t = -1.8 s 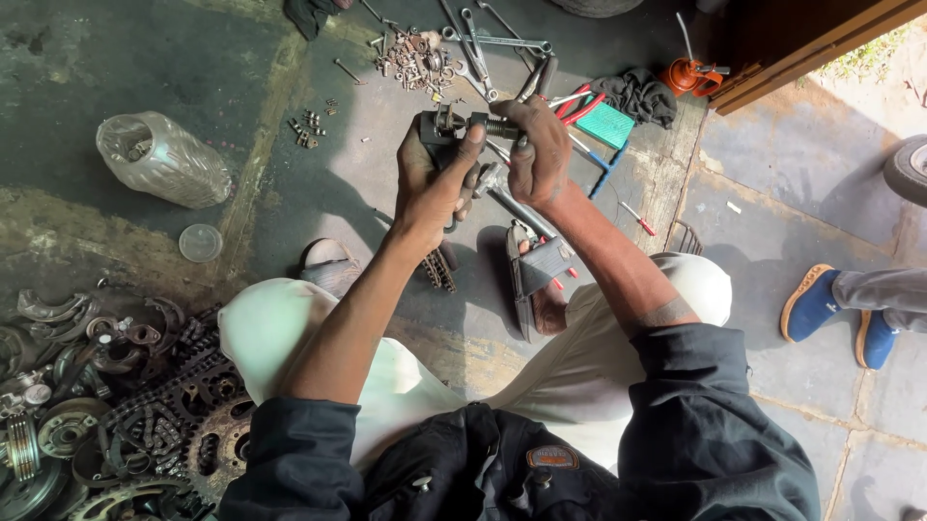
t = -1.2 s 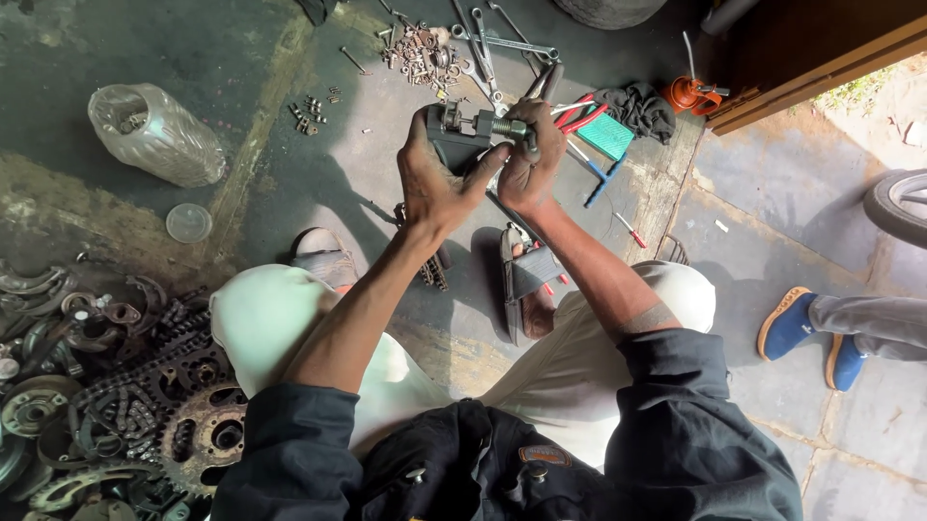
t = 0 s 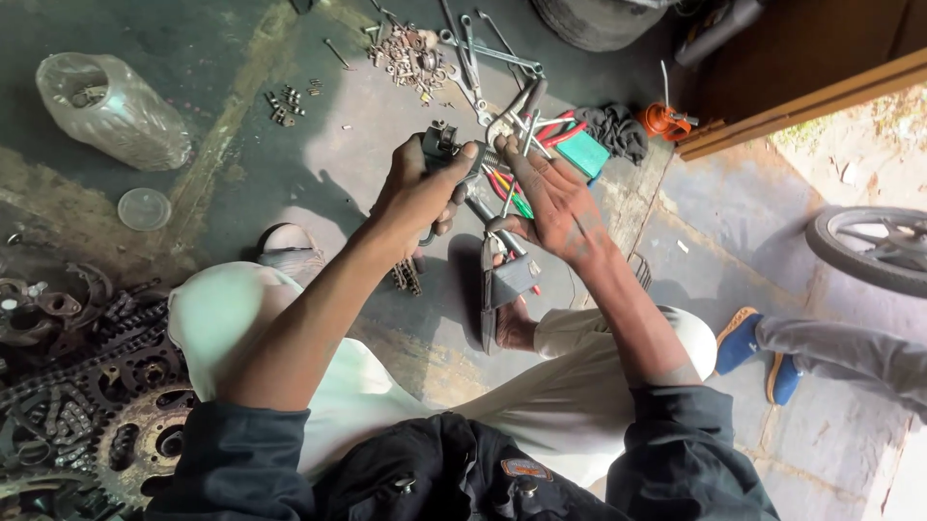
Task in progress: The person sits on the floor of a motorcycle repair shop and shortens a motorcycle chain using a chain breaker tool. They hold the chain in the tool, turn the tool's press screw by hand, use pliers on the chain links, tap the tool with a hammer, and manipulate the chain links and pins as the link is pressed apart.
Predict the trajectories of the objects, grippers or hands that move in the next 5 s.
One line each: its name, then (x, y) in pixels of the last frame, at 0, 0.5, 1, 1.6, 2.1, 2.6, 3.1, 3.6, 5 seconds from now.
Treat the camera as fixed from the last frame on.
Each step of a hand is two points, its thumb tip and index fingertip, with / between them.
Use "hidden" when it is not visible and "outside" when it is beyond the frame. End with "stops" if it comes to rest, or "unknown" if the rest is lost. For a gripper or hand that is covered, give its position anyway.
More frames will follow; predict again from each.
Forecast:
black chain breaker tool: (455, 153) (480, 163) (500, 184) (478, 160) (471, 117) (449, 136) (455, 155) (470, 167) (504, 189)
motorcycle chain: (407, 271) (418, 270) (409, 208) (436, 270) (426, 268) (401, 268) (409, 273) (422, 271) hidden
left hand: (475, 146)/(453, 159) (508, 166)/(485, 185) (540, 208)/(513, 190) (513, 187)/(482, 159) (508, 131)/(450, 82) (470, 134)/(445, 132) (474, 152)/(456, 173) (487, 164)/(468, 187) (525, 202)/(512, 203)
right hand: (492, 229)/(516, 143) (516, 234)/(546, 168) (557, 170)/(561, 175) (526, 153)/(537, 159) (542, 131)/(510, 116) (505, 130)/(519, 107) (503, 218)/(514, 137) (508, 223)/(524, 160) (559, 178)/(565, 187)

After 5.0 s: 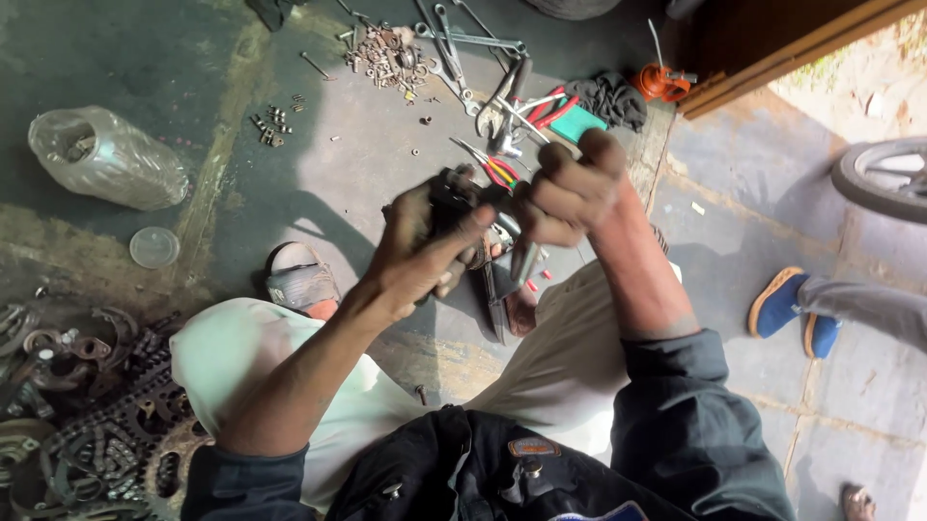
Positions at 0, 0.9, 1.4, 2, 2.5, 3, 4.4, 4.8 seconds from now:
black chain breaker tool: (469, 200) (455, 132) (446, 148) (458, 150) (455, 142) (445, 123) (446, 138) (434, 133)
left hand: (488, 213)/(482, 212) (485, 144)/(439, 95) (448, 141)/(423, 126) (460, 146)/(441, 133) (457, 147)/(429, 110) (447, 121)/(427, 104) (437, 133)/(416, 117) (426, 124)/(404, 116)
right hand: (525, 183)/(532, 191) (536, 89)/(485, 109) (485, 200)/(494, 119) (497, 210)/(526, 140) (473, 216)/(504, 134) (539, 87)/(516, 110) (518, 129)/(505, 181) (484, 227)/(463, 185)

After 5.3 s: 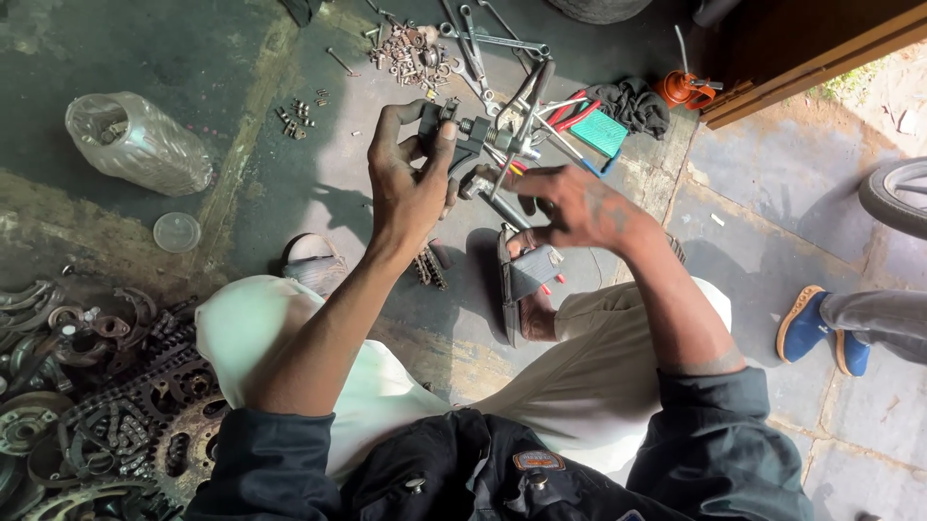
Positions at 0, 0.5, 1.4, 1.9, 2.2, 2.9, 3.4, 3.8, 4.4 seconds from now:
black chain breaker tool: (462, 136) (471, 143) (479, 194) (417, 202) (417, 200) (448, 229) (431, 281) (478, 362) (481, 335)
motorcycle chain: (430, 265) (430, 268) (438, 279) (425, 253) (427, 253) (379, 245) (335, 246) (357, 262) (384, 257)
short chain link piece: hidden hidden hidden hidden hidden (371, 173) (291, 170) hidden hidden
left hand: (456, 126)/(432, 118) (453, 124)/(449, 122) (447, 174)/(461, 186) (388, 169)/(404, 182) (386, 167)/(401, 177) (388, 163)/(390, 166) (307, 158)/(312, 163) (260, 79)/(274, 87) (287, 62)/(298, 72)
right hand: (516, 241)/(518, 195) (527, 222)/(524, 162) (490, 184)/(504, 183) (419, 196)/(445, 184) (418, 202)/(441, 188) (461, 232)/(472, 219) (446, 291)/(459, 276) (503, 377)/(501, 349) (490, 351)/(497, 328)

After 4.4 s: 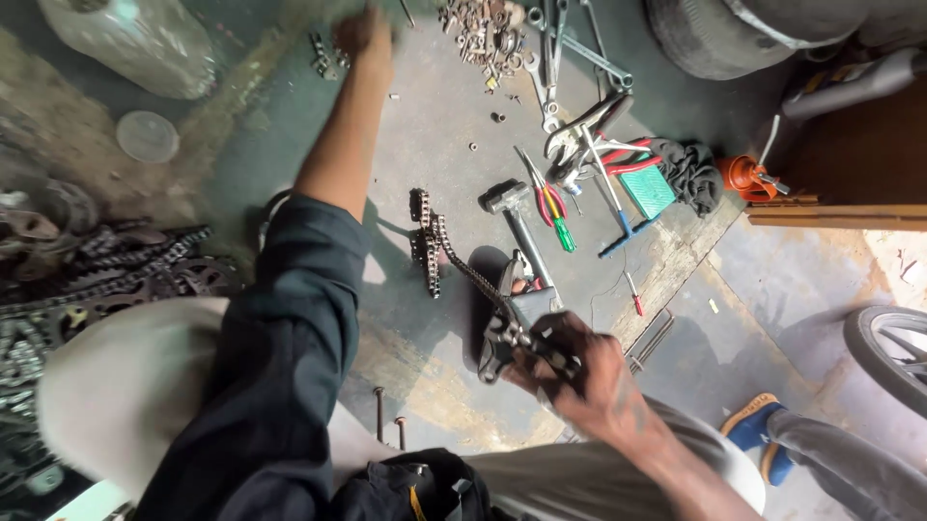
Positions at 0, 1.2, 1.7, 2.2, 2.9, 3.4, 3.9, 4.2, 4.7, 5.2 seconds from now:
black chain breaker tool: (519, 344) (596, 269) (599, 271) (590, 273) (591, 273) (595, 272) (598, 278) (595, 267) (597, 272) (597, 283)
motorcycle chain: (442, 249) (526, 374) (531, 375) (516, 367) (485, 304) (534, 372) (532, 369) (542, 371) (544, 363) (553, 357)
left hand: (372, 36)/(378, 48) (598, 273)/(584, 264) (601, 263)/(591, 266) (584, 254)/(576, 259) (591, 260)/(581, 264) (596, 259)/(585, 266) (595, 256)/(584, 261) (603, 257)/(590, 264) (593, 251)/(582, 259) (599, 262)/(585, 267)
right hand: (525, 361)/(534, 340) (626, 316)/(653, 276) (692, 265)/(588, 284) (771, 365)/(611, 322) (835, 362)/(666, 286) (750, 271)/(642, 262) (719, 436)/(564, 367) (733, 270)/(634, 284) (718, 389)/(569, 357) (865, 287)/(705, 226)

